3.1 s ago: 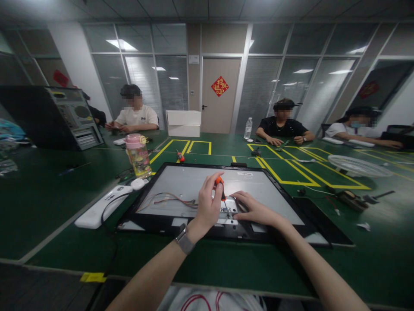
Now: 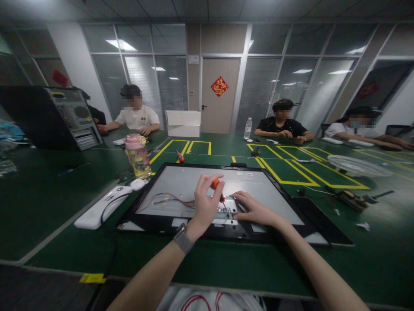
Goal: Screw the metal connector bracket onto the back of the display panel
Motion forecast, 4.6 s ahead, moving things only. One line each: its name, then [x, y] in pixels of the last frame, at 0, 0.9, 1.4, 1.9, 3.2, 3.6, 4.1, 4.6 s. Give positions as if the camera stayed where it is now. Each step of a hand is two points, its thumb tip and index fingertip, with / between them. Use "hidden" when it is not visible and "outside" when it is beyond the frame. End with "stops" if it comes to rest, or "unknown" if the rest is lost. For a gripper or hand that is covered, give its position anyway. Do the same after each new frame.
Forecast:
left hand: [221, 183]/[223, 177] [212, 182]/[219, 172] [217, 182]/[222, 172] [214, 180]/[220, 174] [215, 181]/[220, 172] [212, 183]/[221, 175] [217, 182]/[223, 179] [221, 183]/[223, 177]

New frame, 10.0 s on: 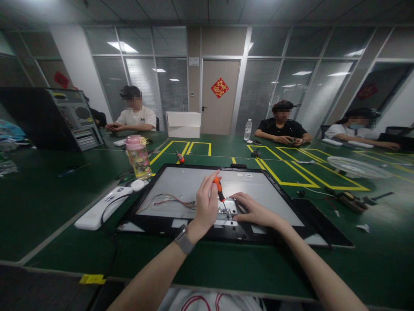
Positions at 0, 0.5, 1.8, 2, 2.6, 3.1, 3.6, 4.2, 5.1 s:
left hand: [214, 184]/[220, 172] [215, 183]/[221, 172] [215, 184]/[220, 171] [222, 186]/[224, 177] [218, 185]/[224, 176] [223, 186]/[223, 179] [223, 185]/[223, 178] [221, 185]/[224, 178] [218, 184]/[223, 172]

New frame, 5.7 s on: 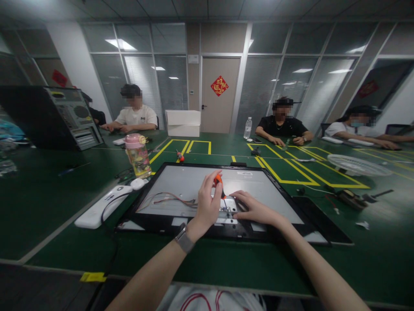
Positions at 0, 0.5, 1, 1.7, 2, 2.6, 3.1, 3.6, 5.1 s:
left hand: [219, 184]/[221, 171] [215, 182]/[221, 171] [214, 182]/[220, 170] [215, 181]/[220, 170] [220, 183]/[223, 173] [222, 184]/[226, 175] [227, 188]/[227, 174] [227, 190]/[226, 174] [229, 193]/[224, 172]

